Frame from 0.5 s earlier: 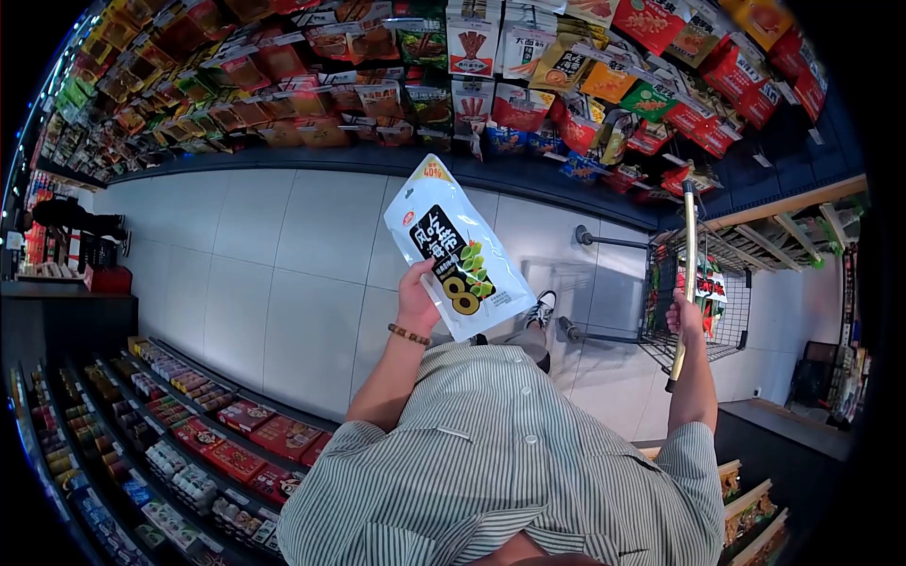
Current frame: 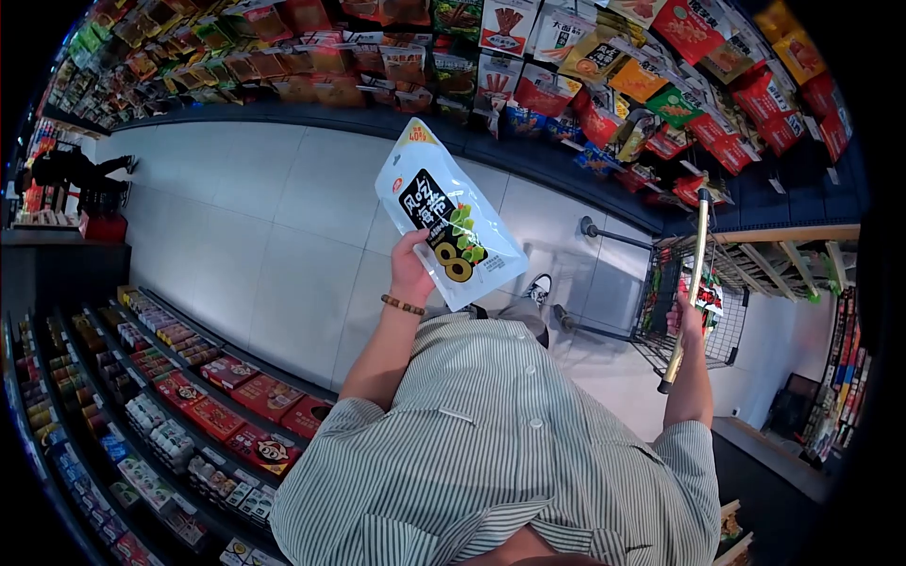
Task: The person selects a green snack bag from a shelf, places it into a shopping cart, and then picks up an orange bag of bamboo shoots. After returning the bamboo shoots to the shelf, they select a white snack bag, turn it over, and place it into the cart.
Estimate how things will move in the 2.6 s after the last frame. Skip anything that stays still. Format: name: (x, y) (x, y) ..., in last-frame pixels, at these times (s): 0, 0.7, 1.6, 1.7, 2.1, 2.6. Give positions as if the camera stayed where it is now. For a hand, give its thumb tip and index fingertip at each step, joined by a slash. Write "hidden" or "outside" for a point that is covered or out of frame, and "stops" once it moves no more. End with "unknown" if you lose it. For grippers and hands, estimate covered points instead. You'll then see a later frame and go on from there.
white seaweed snack bag: (447, 218) (431, 220) (421, 218) (419, 219) (418, 221) (412, 225)
left hand: (425, 234)/(436, 213) (411, 238)/(421, 217) (402, 236)/(409, 216) (402, 235)/(407, 217) (402, 237)/(406, 218) (399, 242)/(399, 221)

